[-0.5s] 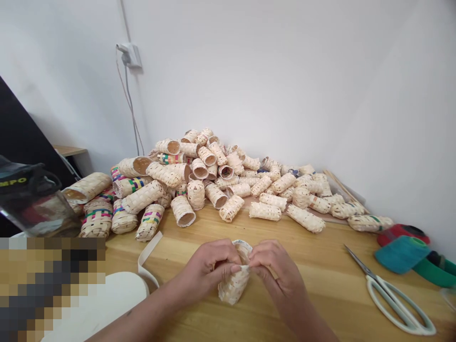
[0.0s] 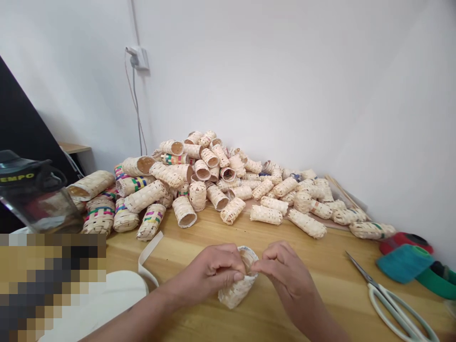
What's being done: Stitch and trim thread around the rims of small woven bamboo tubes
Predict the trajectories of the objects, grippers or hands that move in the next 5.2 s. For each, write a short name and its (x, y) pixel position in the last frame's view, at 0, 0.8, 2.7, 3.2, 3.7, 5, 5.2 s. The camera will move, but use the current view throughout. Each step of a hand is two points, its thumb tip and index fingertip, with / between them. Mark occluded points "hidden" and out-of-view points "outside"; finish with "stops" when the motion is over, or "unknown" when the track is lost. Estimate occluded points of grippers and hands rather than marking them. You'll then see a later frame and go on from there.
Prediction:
small woven bamboo tube: (237, 282) (238, 283) (235, 273) (230, 261) (237, 268) (256, 248) (256, 248)
roll of white tape: (102, 306) (102, 306) (102, 306) (102, 306) (102, 306) outside (103, 331)
sewing needle with thread: (250, 269) (251, 272) hidden hidden (269, 259) hidden hidden
left hand: (246, 275)/(245, 287) (247, 276)/(244, 290) (237, 255)/(238, 260) (231, 245)/(233, 250) (238, 255)/(240, 259) (128, 265)/(124, 277) unknown
right hand: (265, 264)/(251, 268) (266, 263)/(253, 272) (279, 321)/(265, 322) unknown

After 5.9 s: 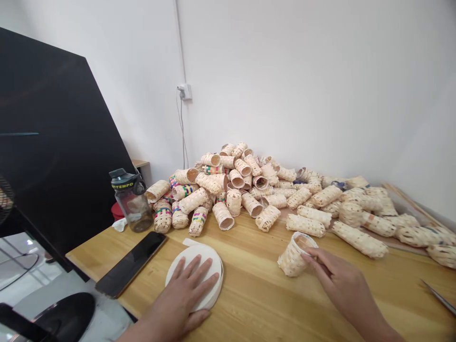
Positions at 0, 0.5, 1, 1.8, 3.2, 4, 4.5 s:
small woven bamboo tube: (296, 255) (295, 255) (295, 255) (285, 274) (282, 265) (286, 271) (281, 272)
roll of white tape: (194, 278) (199, 276) (198, 276) (197, 261) stops
left hand: (204, 316)/(219, 280) (197, 238)/(202, 240) (192, 235)/(194, 239) (287, 269)/(297, 253) (288, 253)/(287, 259) (292, 261)/(291, 266) (292, 268)/(292, 272)
right hand: (308, 258)/(303, 253) (309, 260)/(304, 254) (308, 258)/(303, 253) (298, 266)/(295, 271) (310, 257)/(303, 255) (307, 258)/(300, 262) (309, 259)/(298, 263)

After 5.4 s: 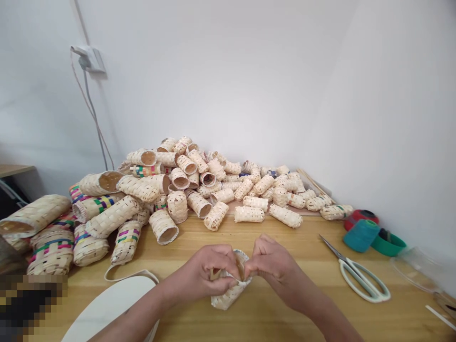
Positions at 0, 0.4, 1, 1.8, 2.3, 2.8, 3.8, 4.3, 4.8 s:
small woven bamboo tube: (231, 286) (229, 279) (228, 285) (217, 252) (212, 248) (224, 269) (227, 279) stops
sewing needle with thread: (244, 275) (239, 257) (231, 261) hidden hidden hidden (239, 264) (241, 266) (237, 268)
left hand: (239, 285)/(243, 289) (238, 270)/(238, 275) (238, 264)/(237, 269) (222, 237)/(224, 243) (217, 233)/(218, 237) (229, 252)/(231, 255) (234, 271)/(239, 276) (236, 274)/(242, 279) (240, 271)/(239, 279)
right hand: (249, 264)/(245, 279) (247, 257)/(239, 259) (237, 265)/(238, 268) unknown

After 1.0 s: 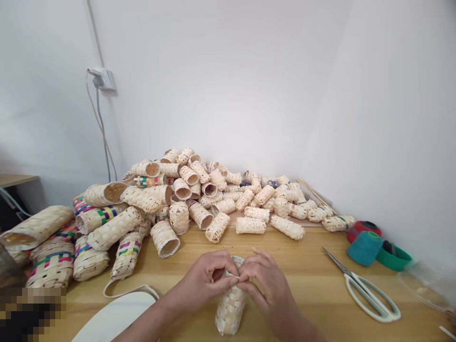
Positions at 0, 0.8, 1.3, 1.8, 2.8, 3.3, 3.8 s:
small woven bamboo tube: (231, 301) (220, 265) (214, 262) (227, 284) (230, 294) stops
sewing needle with thread: (234, 276) hidden hidden hidden (242, 278) (244, 281) (240, 282)
left hand: (241, 278)/(240, 283) (225, 250)/(227, 256) (219, 245)/(220, 250) (232, 265)/(234, 269) (237, 286)/(243, 291) (240, 288)/(245, 295) (243, 286)/(242, 295)

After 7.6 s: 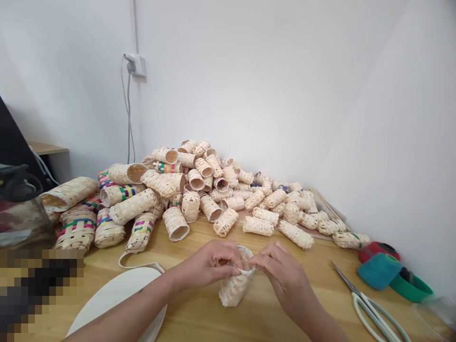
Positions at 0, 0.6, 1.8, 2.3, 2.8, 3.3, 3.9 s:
sewing needle with thread: (248, 262) (249, 271) (241, 270) (242, 272) (241, 273) (241, 275) hidden
left hand: (244, 273)/(245, 279) (246, 279)/(249, 283) (248, 277)/(250, 279) (250, 279)/(248, 281) (247, 271)/(245, 275) (245, 264)/(241, 271) (240, 253)/(236, 260)
right hand: (263, 261)/(250, 265) (264, 264)/(252, 273) (258, 266)/(251, 255) (257, 267)/(251, 260) (250, 270)/(246, 262) (253, 278)/(241, 284) (266, 263)/(259, 254)

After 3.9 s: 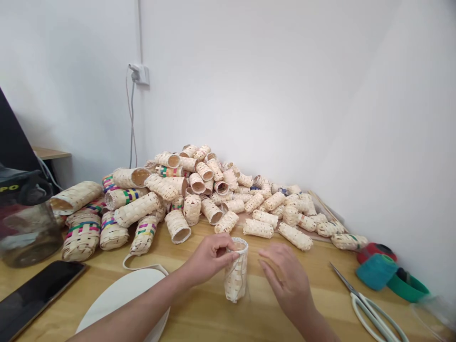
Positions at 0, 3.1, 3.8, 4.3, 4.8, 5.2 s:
small woven bamboo tube: (237, 271) (239, 276) (241, 281) stops
sewing needle with thread: hidden (316, 251) (253, 269) (251, 273) (248, 258) (245, 265)
left hand: (241, 253)/(237, 260) (244, 268)/(243, 274) (247, 278)/(250, 283) (249, 281)/(253, 285) (251, 273)/(253, 278) (250, 269)/(252, 273)
right hand: (266, 262)/(259, 254) (306, 252)/(300, 253) (263, 262)/(254, 271) (264, 263)/(253, 275) (259, 263)/(249, 262) (251, 272)/(244, 267)

